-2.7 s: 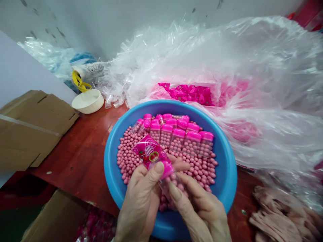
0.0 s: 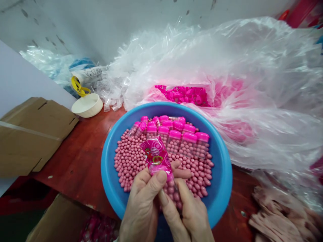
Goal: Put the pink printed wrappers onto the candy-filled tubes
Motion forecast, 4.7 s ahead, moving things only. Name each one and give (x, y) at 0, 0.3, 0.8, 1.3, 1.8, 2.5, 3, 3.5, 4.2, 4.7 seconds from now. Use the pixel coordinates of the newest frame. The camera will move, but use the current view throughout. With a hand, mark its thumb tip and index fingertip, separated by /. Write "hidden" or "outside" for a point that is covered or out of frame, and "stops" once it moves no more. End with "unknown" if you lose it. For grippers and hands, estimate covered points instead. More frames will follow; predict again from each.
pink printed wrapper: (157, 156) (160, 157) (163, 157) (164, 155) (150, 159) (163, 157) (164, 154) (168, 164) (187, 168) (185, 170)
left hand: (165, 168)/(174, 159) (161, 169)/(175, 166) (170, 172)/(178, 166) (161, 177)/(159, 168) (154, 163)/(166, 160) (157, 174)/(165, 166) (161, 179)/(161, 169) (177, 199)/(178, 181) (178, 195)/(175, 172) (185, 206)/(189, 188)

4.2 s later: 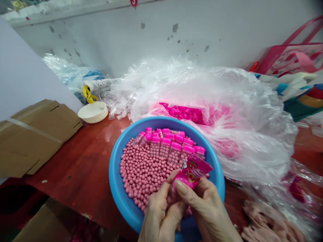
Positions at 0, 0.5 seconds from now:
left hand: (182, 198)/(178, 179) (191, 203)/(191, 193)
right hand: (175, 182)/(177, 189) (182, 188)/(175, 188)

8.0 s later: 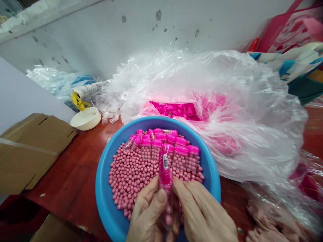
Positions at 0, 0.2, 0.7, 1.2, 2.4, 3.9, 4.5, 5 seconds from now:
pink printed wrapper: (166, 165) (163, 166) (161, 170) (172, 171) (163, 170) (166, 173) (170, 173) (170, 174)
left hand: (169, 186)/(174, 178) (168, 186)/(168, 172) (162, 185)/(157, 169) (174, 193)/(169, 185) (162, 185)/(169, 185) (172, 206)/(167, 186) (169, 209)/(164, 185) (171, 204)/(163, 183)
right hand: (182, 199)/(171, 182) (179, 199)/(171, 181) (175, 199)/(164, 186) (172, 188)/(168, 170) (163, 195)/(159, 175) (179, 204)/(171, 185) (187, 221)/(169, 198) (174, 197)/(168, 191)

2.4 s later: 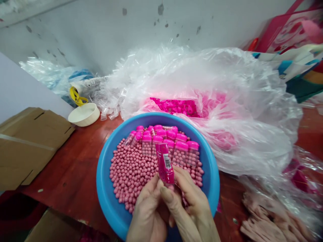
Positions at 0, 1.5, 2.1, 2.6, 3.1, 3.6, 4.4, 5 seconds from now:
pink printed wrapper: (165, 164) (168, 167) (172, 167) (171, 168) (174, 166) (173, 164) (168, 164) (182, 183)
left hand: (165, 178)/(171, 179) (174, 198)/(168, 180) (170, 201)/(165, 179) (172, 197)/(164, 177) (169, 197)/(164, 176) (168, 192)/(160, 175) (164, 189)/(159, 175) (167, 190)/(164, 197)
right hand: (165, 188)/(161, 169) (181, 196)/(173, 178) (188, 211)/(171, 190) (177, 189)/(170, 184) (175, 181)/(168, 186) (180, 179)/(176, 183) (183, 197)/(174, 181) (186, 180)/(175, 170)

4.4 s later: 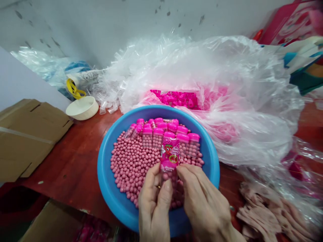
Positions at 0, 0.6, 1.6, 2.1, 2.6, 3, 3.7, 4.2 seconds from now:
pink printed wrapper: (170, 154) (185, 170) (164, 169) (165, 171) (169, 150) (154, 156) (159, 155) (156, 158)
candy-filled tube with pink cap: (168, 176) (170, 179) (163, 181) (169, 185) (173, 178) (170, 184) (174, 186) (169, 188)
left hand: (166, 178)/(161, 164) (169, 178)/(166, 184) (160, 163)/(167, 159) (166, 169)/(174, 164) (163, 166)/(166, 163) (161, 161)/(166, 158) (167, 165)/(175, 160) (167, 165)/(173, 159)
right hand: (185, 185)/(176, 170) (189, 167)/(178, 158) (172, 181)/(168, 161) (180, 185)/(175, 172) (179, 174)/(177, 184) (172, 178)/(164, 179) (178, 187)/(173, 168) (173, 191)/(164, 173)

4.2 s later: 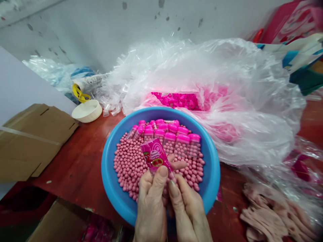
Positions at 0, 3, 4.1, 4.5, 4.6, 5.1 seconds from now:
pink printed wrapper: (156, 157) (190, 173) (198, 167) (187, 164) stops
candy-filled tube with pink cap: (169, 186) (184, 196) (183, 190) (178, 188) stops
left hand: (167, 164)/(173, 159) (198, 200)/(194, 196) (186, 192)/(184, 178) (185, 186)/(193, 186) (184, 184)/(192, 185) (184, 186)/(191, 179)
right hand: (172, 189)/(164, 172) (206, 199)/(199, 178) (178, 167)/(178, 175) (171, 171)/(173, 176) (169, 172)/(172, 180) (175, 171)/(169, 177)

